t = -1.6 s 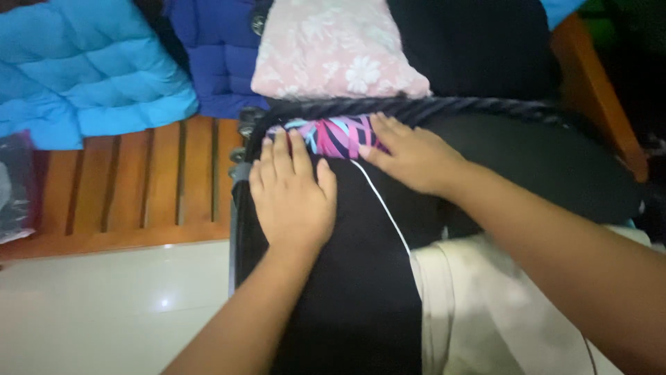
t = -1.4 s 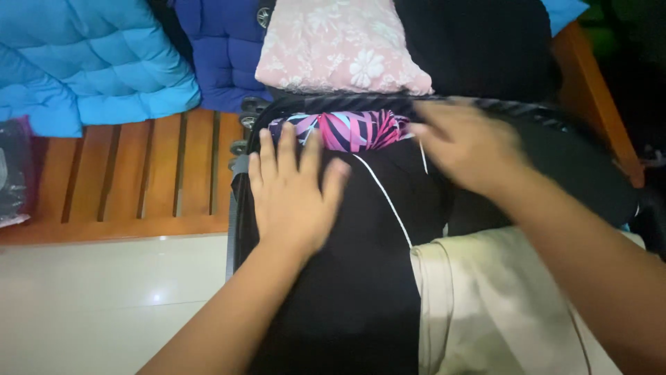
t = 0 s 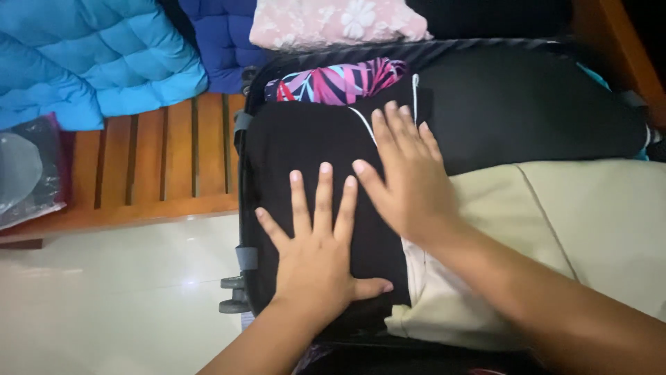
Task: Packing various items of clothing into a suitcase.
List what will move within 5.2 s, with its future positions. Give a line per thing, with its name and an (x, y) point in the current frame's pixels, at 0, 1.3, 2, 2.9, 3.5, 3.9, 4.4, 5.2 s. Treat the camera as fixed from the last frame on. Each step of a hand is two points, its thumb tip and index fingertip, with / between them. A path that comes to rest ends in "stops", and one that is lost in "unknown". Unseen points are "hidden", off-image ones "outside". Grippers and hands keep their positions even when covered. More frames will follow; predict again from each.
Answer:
plain black garment: (489, 18) (489, 18) (489, 18) (489, 18) (489, 18) (489, 18) outside outside
left hand: (387, 294)/(352, 171) (550, 349)/(601, 285) (593, 243)/(521, 164) (510, 162)/(502, 108) (515, 146)/(497, 110) (455, 7)/(451, 51) outside/(411, 40) outside
right hand: (361, 165)/(378, 112) (573, 327)/(564, 282) (578, 242)/(579, 185) (508, 121)/(535, 83) (523, 115)/(539, 88) (497, 138)/(520, 94) (505, 137)/(516, 98) (516, 135)/(526, 97)

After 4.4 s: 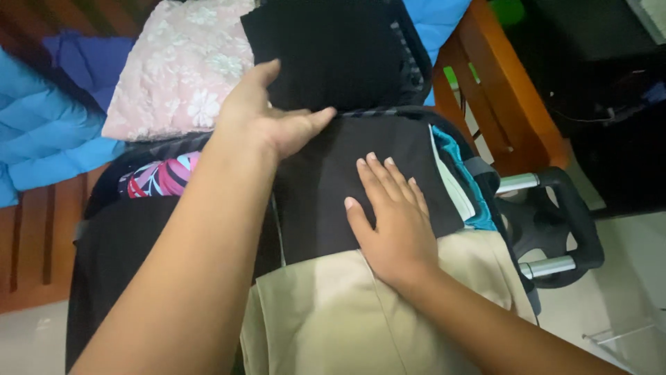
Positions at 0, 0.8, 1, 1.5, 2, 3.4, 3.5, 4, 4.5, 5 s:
navy-black folded garment: hidden (342, 64) (342, 64) (342, 64) (354, 54) hidden (252, 158) (288, 245) hidden outside
plain black garment: (325, 54) (290, 22) (208, 24) (214, 11) stops
left hand: (272, 63)/(282, 98) outside outside (309, 36)/(332, 58) (328, 56)/(334, 72) outside (205, 155)/(236, 187) (225, 173)/(256, 149) (118, 330)/(193, 215) outside
right hand: (349, 204)/(362, 161) (355, 203)/(364, 162) (355, 205)/(363, 163) (356, 201)/(366, 160) (355, 201)/(361, 160) (600, 23)/(522, 23) (560, 116)/(502, 105) (476, 258)/(451, 257) (450, 31)/(348, 1) outside

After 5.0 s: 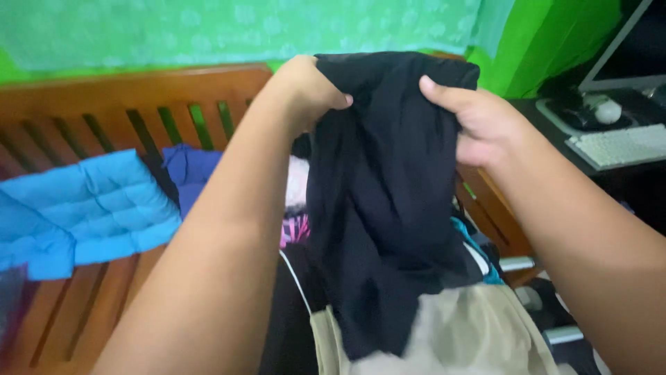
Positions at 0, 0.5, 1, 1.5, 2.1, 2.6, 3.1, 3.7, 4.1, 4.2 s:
navy-black folded garment: (387, 187) (390, 117) (353, 285) (355, 283) (380, 274) (368, 259) (374, 260) (411, 181) (397, 224) (404, 219)
left hand: (348, 106)/(323, 81) (326, 177)/(346, 145) outside/(314, 358) outside/(285, 327) (319, 239)/(305, 218) (340, 245)/(329, 217) (307, 238)/(240, 241) (338, 164)/(320, 143) (337, 221)/(316, 205) (344, 204)/(319, 189)
right hand: (424, 84)/(405, 82) (432, 203)/(430, 162) outside (465, 351)/(441, 328) (404, 234)/(425, 234) (365, 265)/(377, 228) (437, 259)/(456, 269) (473, 143)/(467, 138) (437, 213)/(452, 227) (438, 208)/(457, 207)

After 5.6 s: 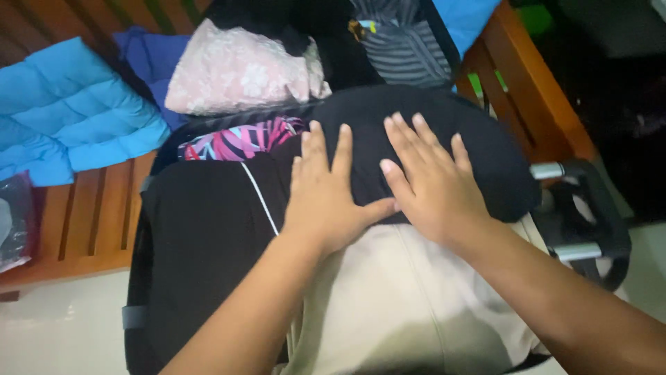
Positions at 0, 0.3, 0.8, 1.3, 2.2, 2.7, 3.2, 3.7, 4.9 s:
navy-black folded garment: (416, 151) (412, 160) (410, 165) (396, 256) (439, 95) (412, 144) (407, 168) (406, 161) (400, 151)
left hand: (397, 207)/(341, 124) (398, 206)/(339, 130) (354, 167)/(354, 158) (333, 301)/(337, 256) (344, 48)/(349, 4) (351, 119)/(339, 73) (382, 123)/(353, 115) (371, 121)/(360, 100) (386, 156)/(355, 113)
right hand: (389, 170)/(393, 122) (393, 175)/(393, 129) (409, 228)/(427, 132) (515, 322)/(511, 245) (577, 1)/outside (447, 110)/(449, 67) (431, 128)/(416, 119) (431, 123)/(418, 111) (423, 159)/(434, 119)

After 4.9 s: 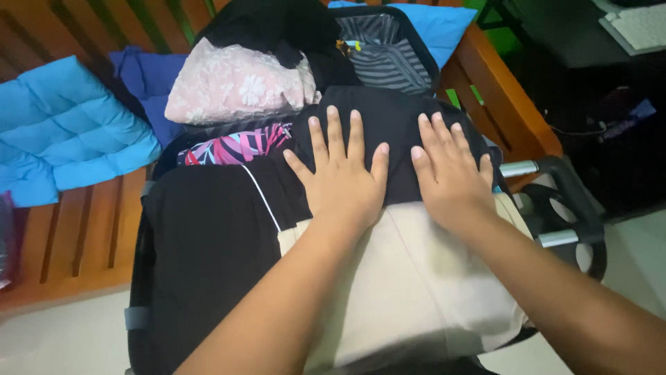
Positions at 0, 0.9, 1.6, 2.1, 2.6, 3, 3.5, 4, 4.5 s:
pink and navy leaf-print garment: (236, 147) (236, 147) (236, 147) (236, 147) (236, 147) (236, 147) (236, 147) (257, 145) (246, 121)
navy-black folded garment: (395, 148) (395, 151) (399, 150) (397, 147) (397, 101) outside (370, 91) (367, 86) (367, 86)
left hand: (384, 151)/(354, 113) (384, 151)/(353, 114) (366, 125)/(358, 137) (376, 127)/(372, 115) (377, 115)/(392, 107) (367, 20)/(369, 11) (337, 105)/(339, 123) (252, 176)/(248, 144) (230, 149)/(220, 119)
right hand: (417, 155)/(425, 119) (419, 156)/(429, 122) (438, 153)/(464, 128) (444, 150)/(462, 130) (424, 78)/(394, 85) outside (390, 102)/(385, 100) (331, 175)/(352, 137) (314, 157)/(328, 129)

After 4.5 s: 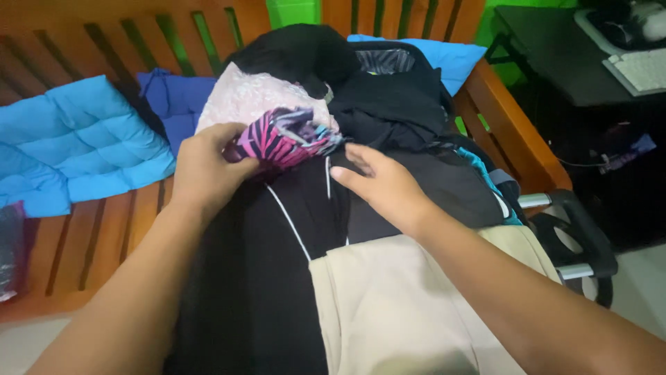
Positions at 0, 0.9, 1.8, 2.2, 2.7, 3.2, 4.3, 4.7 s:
pink and navy leaf-print garment: (284, 140) (427, 240) (431, 181) stops
black garment with white piping: (255, 276) (255, 276) (255, 276) (264, 242) (260, 215) (253, 230) (269, 235) (270, 240)
left hand: (257, 165)/(248, 135) (320, 246)/(294, 203) (327, 274)/(277, 229) (331, 274)/(282, 226) (333, 263)/(300, 207) (332, 249)/(300, 202) (270, 177)/(207, 164) (277, 168)/(241, 138)
right hand: (339, 174)/(350, 147) (480, 217)/(452, 207) (239, 191)/(251, 149) (240, 161)/(261, 168) (233, 151)/(246, 117) (224, 183)/(222, 131) (265, 174)/(321, 141) (296, 184)/(332, 144)

